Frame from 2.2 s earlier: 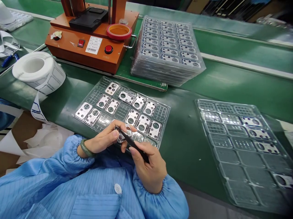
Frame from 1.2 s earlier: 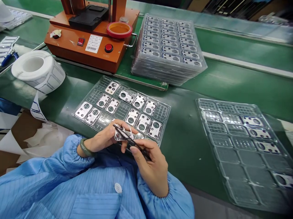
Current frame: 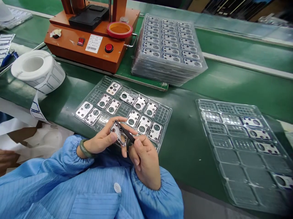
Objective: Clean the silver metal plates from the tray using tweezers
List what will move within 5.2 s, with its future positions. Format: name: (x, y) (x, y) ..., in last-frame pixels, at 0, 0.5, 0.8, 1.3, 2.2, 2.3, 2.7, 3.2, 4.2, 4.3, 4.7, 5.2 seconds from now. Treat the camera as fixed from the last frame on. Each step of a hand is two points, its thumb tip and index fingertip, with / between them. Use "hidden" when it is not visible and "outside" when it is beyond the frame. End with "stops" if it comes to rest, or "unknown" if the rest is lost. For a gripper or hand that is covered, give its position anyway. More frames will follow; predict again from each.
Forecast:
black tweezers: (128, 134) (126, 136) (127, 137) (127, 138) (126, 138) (127, 140) stops
left hand: (114, 135)/(126, 121) (116, 138)/(122, 128) (114, 138)/(123, 129) (115, 138)/(123, 130) (114, 137)/(123, 130) (114, 136)/(123, 130) (113, 138)/(124, 131) (112, 135)/(123, 130) (113, 137)/(123, 132) (113, 137)/(123, 132) (114, 137)/(123, 133) (113, 136)/(121, 132)
right hand: (137, 138)/(134, 145) (132, 139)/(131, 142) (130, 142)/(127, 144) (134, 139)/(130, 143) (132, 142)/(129, 147) (127, 146)/(130, 144) (133, 146)/(128, 153) (125, 148)/(127, 151) (129, 149)/(128, 148) (131, 148)/(129, 149) (135, 142)/(126, 155) (130, 148)/(127, 150)

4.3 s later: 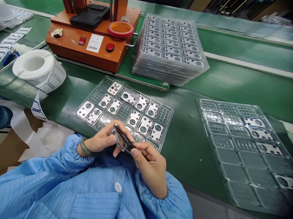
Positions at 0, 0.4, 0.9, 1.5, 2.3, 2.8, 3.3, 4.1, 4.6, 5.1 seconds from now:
silver metal plate: (119, 138) (119, 139) (118, 137) (118, 137) (117, 136) (116, 137) (117, 137) (118, 136) (119, 133) (119, 130)
black tweezers: (127, 141) (128, 143) (127, 142) (127, 141) (125, 140) (124, 139) (125, 143) (130, 141) (129, 136) (139, 137)
left hand: (114, 137)/(123, 131) (114, 136)/(124, 132) (113, 136)/(121, 132) (112, 133)/(121, 130) (111, 131)/(122, 130) (112, 131)/(122, 130) (113, 132)/(122, 130) (112, 133)/(124, 130) (112, 123)/(130, 117) (112, 116)/(130, 116)
right hand: (132, 148)/(130, 148) (136, 141)/(127, 154) (130, 147)/(128, 149) (129, 146)/(129, 145) (130, 146)/(128, 144) (131, 143)/(128, 143) (132, 142)/(125, 156) (137, 141)/(131, 152) (134, 142)/(130, 135) (139, 142)/(138, 135)

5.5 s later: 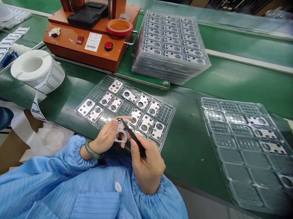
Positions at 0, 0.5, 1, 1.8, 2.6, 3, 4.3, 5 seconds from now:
silver metal plate: (120, 131) (121, 130) (124, 133) (124, 133) (124, 134) (124, 134) (124, 138) (124, 139)
left hand: (116, 119)/(131, 119) (123, 123)/(131, 120) (127, 126)/(134, 125) (129, 127)/(135, 127) (130, 127)/(135, 130) (132, 130)/(137, 132) (130, 131)/(138, 135) (131, 131)/(140, 133)
right hand: (134, 142)/(133, 133) (129, 143)/(128, 134) (132, 145)/(128, 141) (137, 139)/(130, 150) (135, 145)/(130, 143) (139, 143)/(133, 154) (139, 145)/(140, 162) (140, 143)/(135, 158)

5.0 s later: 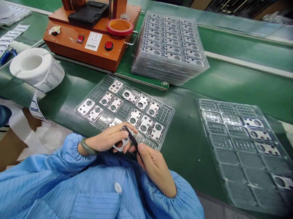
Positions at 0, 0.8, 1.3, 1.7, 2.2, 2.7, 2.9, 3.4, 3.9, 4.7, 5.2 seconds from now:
black tweezers: (134, 141) (137, 142) (136, 141) (136, 140) (135, 140) (134, 139) (133, 142) (134, 140) (133, 140) (132, 142) (143, 143)
left hand: (130, 131)/(138, 133) (129, 132)/(134, 134) (130, 131)/(135, 133) (130, 130)/(135, 133) (131, 131)/(135, 134) (131, 134)/(135, 135) (130, 133)/(136, 135) (130, 136)/(136, 134) (129, 136)/(136, 134) (131, 136)/(136, 135) (130, 138)/(132, 133)
right hand: (139, 143)/(134, 157) (137, 146)/(137, 143) (138, 145)/(135, 142) (138, 145)/(134, 143) (137, 144)/(134, 146) (138, 146)/(133, 147) (139, 145)/(130, 149) (136, 149)/(135, 145) (138, 146)/(132, 147) (137, 147)/(130, 148) (140, 145)/(139, 137)

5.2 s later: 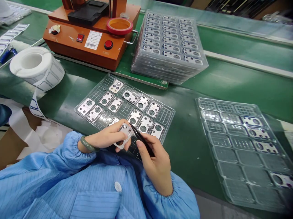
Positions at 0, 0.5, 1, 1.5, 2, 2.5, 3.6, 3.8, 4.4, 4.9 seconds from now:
silver metal plate: (123, 136) (129, 131) (131, 135) (126, 128) (121, 126) stops
black tweezers: (142, 141) (150, 144) (153, 140) (147, 141) (146, 140) (141, 140) (137, 136) (137, 137) (139, 138) (140, 139)
left hand: (130, 136)/(132, 131) (136, 134)/(136, 135) (137, 138)/(134, 136) (131, 127)/(126, 127) (128, 125)/(125, 123) (128, 125)/(124, 124) (130, 128)/(123, 126) (130, 127)/(124, 125) (130, 127)/(123, 125) (125, 122)/(130, 119)
right hand: (139, 142)/(138, 135) (145, 143)/(145, 138) (147, 141)/(149, 135) (140, 140)/(144, 136) (142, 141)/(144, 136) (137, 142)/(136, 136) (139, 139)/(135, 151) (140, 137)/(131, 148) (138, 142)/(137, 136) (135, 143)/(139, 136)

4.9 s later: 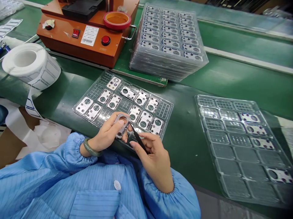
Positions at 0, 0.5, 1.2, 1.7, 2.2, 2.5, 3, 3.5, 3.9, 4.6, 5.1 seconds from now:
right hand: (133, 141)/(137, 134) (141, 139)/(136, 148) (138, 143)/(133, 144) (134, 143)/(134, 138) (132, 144)/(136, 137) (141, 142)/(133, 138) (137, 142)/(132, 140) (137, 142)/(131, 140) (137, 143)/(133, 140) (141, 143)/(134, 140) (136, 143)/(135, 141)

